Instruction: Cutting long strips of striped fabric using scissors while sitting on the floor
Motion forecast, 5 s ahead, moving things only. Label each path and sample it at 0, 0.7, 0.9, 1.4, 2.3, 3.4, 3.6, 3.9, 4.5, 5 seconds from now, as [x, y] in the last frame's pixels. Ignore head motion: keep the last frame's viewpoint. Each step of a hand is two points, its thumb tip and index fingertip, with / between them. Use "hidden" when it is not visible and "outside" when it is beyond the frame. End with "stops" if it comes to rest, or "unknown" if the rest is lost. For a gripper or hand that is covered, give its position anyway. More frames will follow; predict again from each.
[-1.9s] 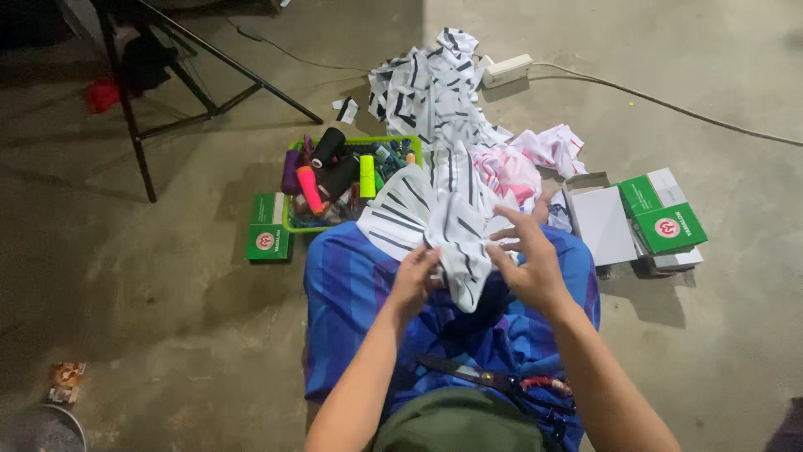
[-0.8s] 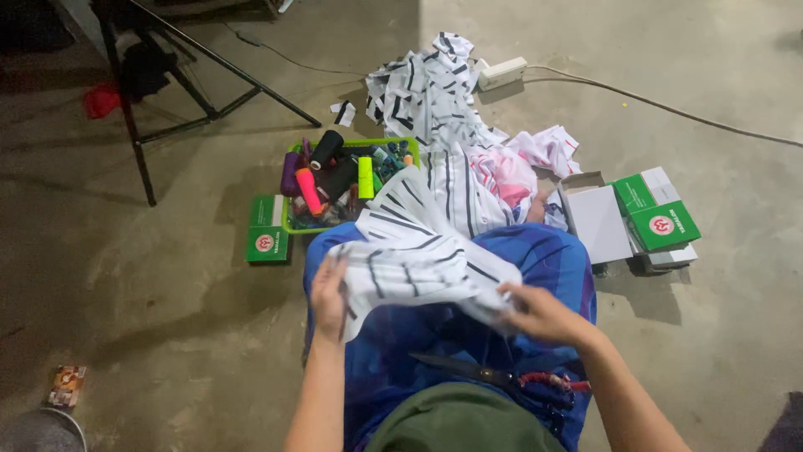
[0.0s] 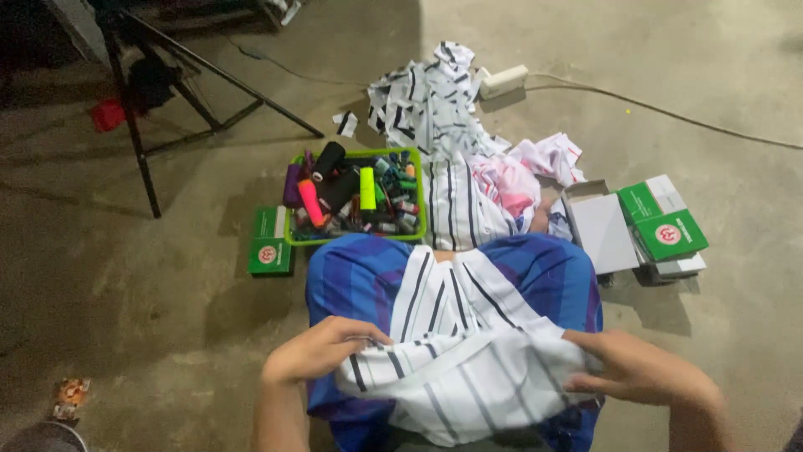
white fabric panel with dark stripes: [467, 352] [477, 47] [465, 128] [470, 198] [473, 197] [507, 275] [499, 276] [502, 269] [506, 275] [498, 284]
left hand: [362, 345]/[386, 347] [275, 6]/outside [330, 131]/[345, 113] [379, 255]/[370, 241] [440, 263]/[443, 240] [463, 250]/[436, 243] [451, 249]/[418, 243] [444, 279]/[444, 268] [480, 323]/[484, 266] [483, 302]/[493, 299]
right hand: [564, 388]/[553, 360] [641, 86]/[691, 45] [617, 184]/[595, 170] [569, 260]/[560, 248] [502, 303]/[495, 263] [608, 297]/[612, 264] [589, 349]/[576, 305] [621, 312]/[612, 311] [557, 333]/[555, 323] [593, 330]/[585, 320]

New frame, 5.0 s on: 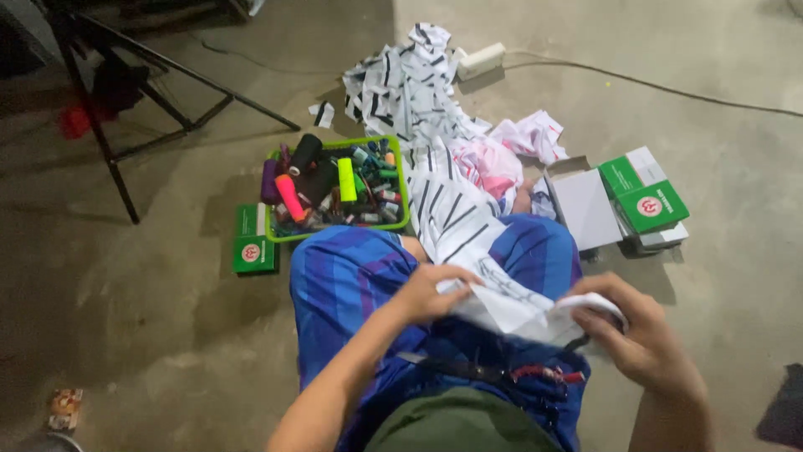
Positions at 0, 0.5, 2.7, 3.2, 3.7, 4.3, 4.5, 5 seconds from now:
white fabric panel with dark stripes: [483, 270] [484, 269] [675, 296] [604, 245] [444, 256] [431, 266] [454, 276] [472, 273]
left hand: [469, 289]/[479, 285] [464, 322]/[450, 312] [487, 398]/[497, 399] [527, 444]/[535, 445] [428, 358]/[431, 330] [361, 313]/[364, 288] [302, 268]/[305, 254] [305, 264]/[311, 258]
right hand: [577, 313]/[570, 303] [540, 322]/[558, 338] unknown

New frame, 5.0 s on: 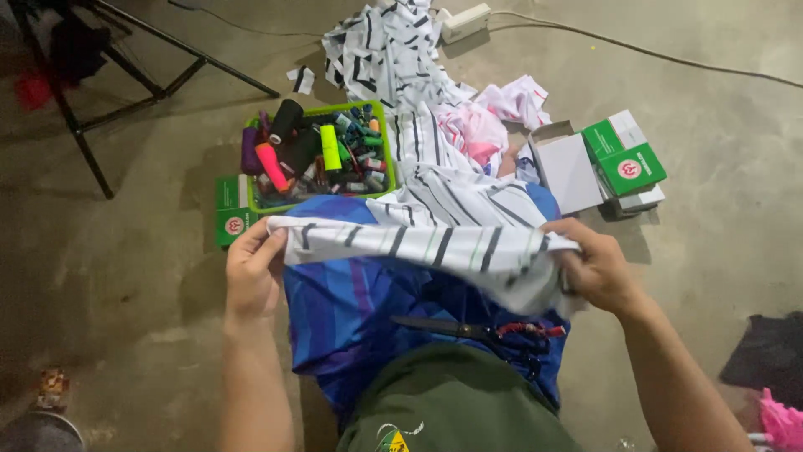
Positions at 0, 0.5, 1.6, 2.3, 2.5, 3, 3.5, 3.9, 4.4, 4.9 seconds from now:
white fabric panel with dark stripes: [452, 232] [449, 227] [456, 13] [450, 159] [451, 169] outside [409, 73] [432, 121] [426, 141] [431, 147]
left hand: [285, 230]/[291, 224] [265, 227]/[269, 218] outside [344, 250]/[359, 243] [364, 256]/[376, 260] outside [322, 195]/[319, 182] [354, 230]/[357, 213] [394, 258]/[398, 236] [395, 252]/[397, 235]
right hand: [551, 258]/[538, 232] [567, 255]/[555, 248] [717, 26]/[700, 27] [565, 213]/[553, 216] [542, 211]/[542, 215] outside [564, 118]/[555, 98] [576, 163]/[571, 147] [544, 243]/[549, 223] [500, 352]/[484, 331]

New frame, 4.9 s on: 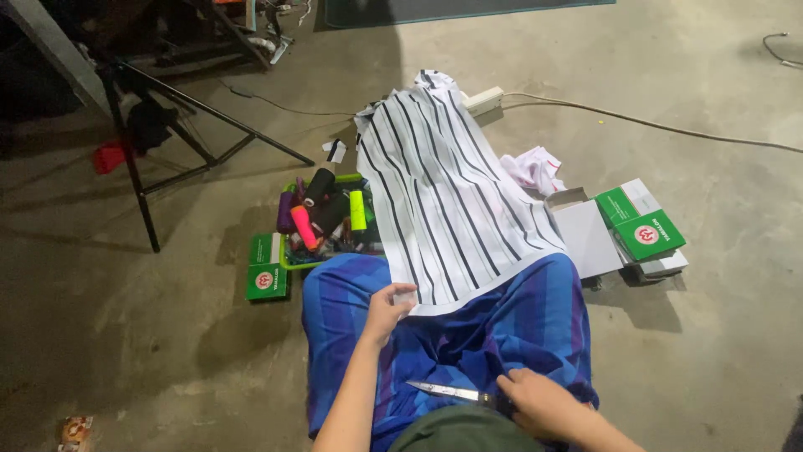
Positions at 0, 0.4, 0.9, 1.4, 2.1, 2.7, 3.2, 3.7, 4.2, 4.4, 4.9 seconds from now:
white fabric panel with dark stripes: [449, 207] [449, 205] [447, 205] [445, 206] [445, 206] [448, 201] [440, 204] [449, 223] [441, 220] [441, 217] [448, 226]
large black tailor's scissors: [494, 401] [501, 404] [496, 400] [514, 318] [450, 328] [455, 335] [485, 280] [555, 259] [524, 280] [482, 320] [523, 248]
left hand: [415, 305]/[417, 288] [428, 301]/[432, 282] [418, 302]/[421, 281] [417, 293]/[427, 286] [444, 283]/[450, 286] [445, 279]/[447, 281] [436, 284]/[428, 252] [413, 346]/[427, 309] [415, 333]/[406, 285] [402, 294]/[386, 258] [393, 321]/[403, 300]
right hand: [521, 414]/[504, 390] [503, 418]/[506, 404] [503, 412]/[512, 398] [516, 334]/[526, 331] [446, 342]/[447, 347] [469, 391]/[452, 361] [476, 295]/[475, 297] [523, 269]/[544, 266] [511, 285]/[513, 290] [466, 327]/[465, 334] [495, 259]/[512, 256]

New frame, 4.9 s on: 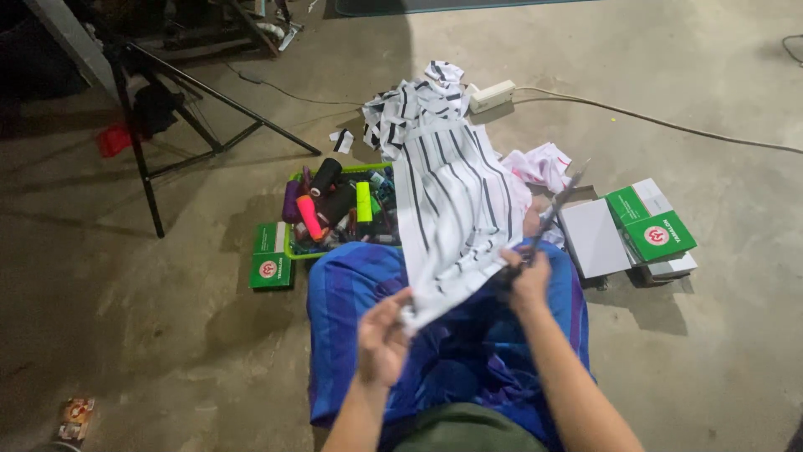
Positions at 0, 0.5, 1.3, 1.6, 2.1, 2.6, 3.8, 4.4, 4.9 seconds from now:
white fabric panel with dark stripes: [458, 220] [483, 255] [549, 187] [501, 230] [494, 215] [493, 208] [484, 220] [480, 225] [483, 232]
large black tailor's scissors: [533, 245] [673, 272] [754, 194] [657, 266] [579, 292] [487, 323] [502, 334] [505, 281] [537, 280]
left hand: [401, 314]/[411, 293] [406, 362]/[418, 353] [417, 165]/[421, 156] [425, 293]/[433, 280] [445, 259]/[442, 229] [433, 222]/[430, 188] [434, 311]/[448, 299] [454, 314]/[451, 266] [449, 319]/[463, 307]
right hand: [504, 255]/[521, 252] [609, 281]/[633, 280] [671, 207]/[711, 197] [613, 283]/[640, 277] [587, 290]/[578, 327] [506, 350]/[477, 333] [502, 357]/[497, 356] [488, 290]/[495, 286] [508, 299]/[528, 286]

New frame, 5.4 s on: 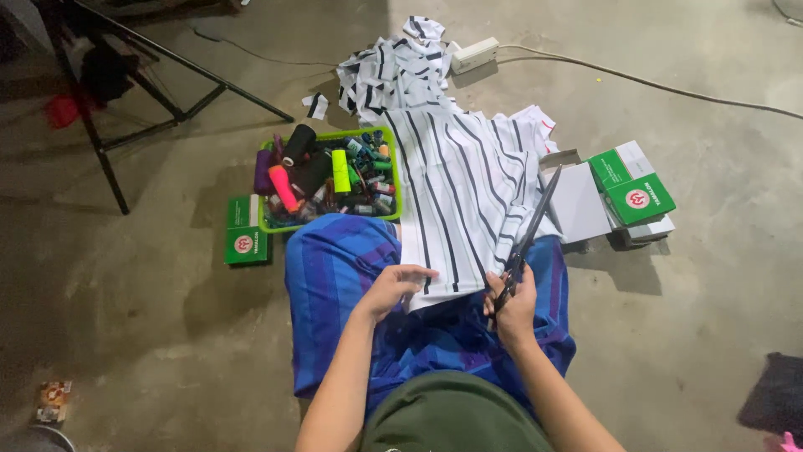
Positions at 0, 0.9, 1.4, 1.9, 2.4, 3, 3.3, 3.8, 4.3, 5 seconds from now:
white fabric panel with dark stripes: [462, 201] [476, 236] [503, 313] [495, 317] [423, 292] [434, 271] [414, 239] [428, 255] [442, 263] [450, 299]
large black tailor's scissors: [522, 251] [560, 229] [582, 224] [551, 228] [548, 172] [465, 271] [476, 271] [506, 256] [586, 223] [555, 354]
left hand: [420, 290]/[435, 274] [440, 285]/[448, 253] [451, 331]/[453, 332] [401, 344]/[381, 336] [385, 277]/[388, 265] [395, 276]/[387, 250] [386, 256]/[371, 238] [369, 249]/[355, 231] [356, 276]/[357, 260] [366, 350]/[361, 339]
right hand: [489, 273]/[510, 258] [538, 298]/[548, 247] [556, 282]/[570, 236] [561, 262]/[550, 225] [531, 216]/[550, 177] [449, 314]/[469, 281] [444, 318]/[478, 279] [484, 291]/[510, 254] [551, 282]/[574, 237] [555, 389]/[525, 346]

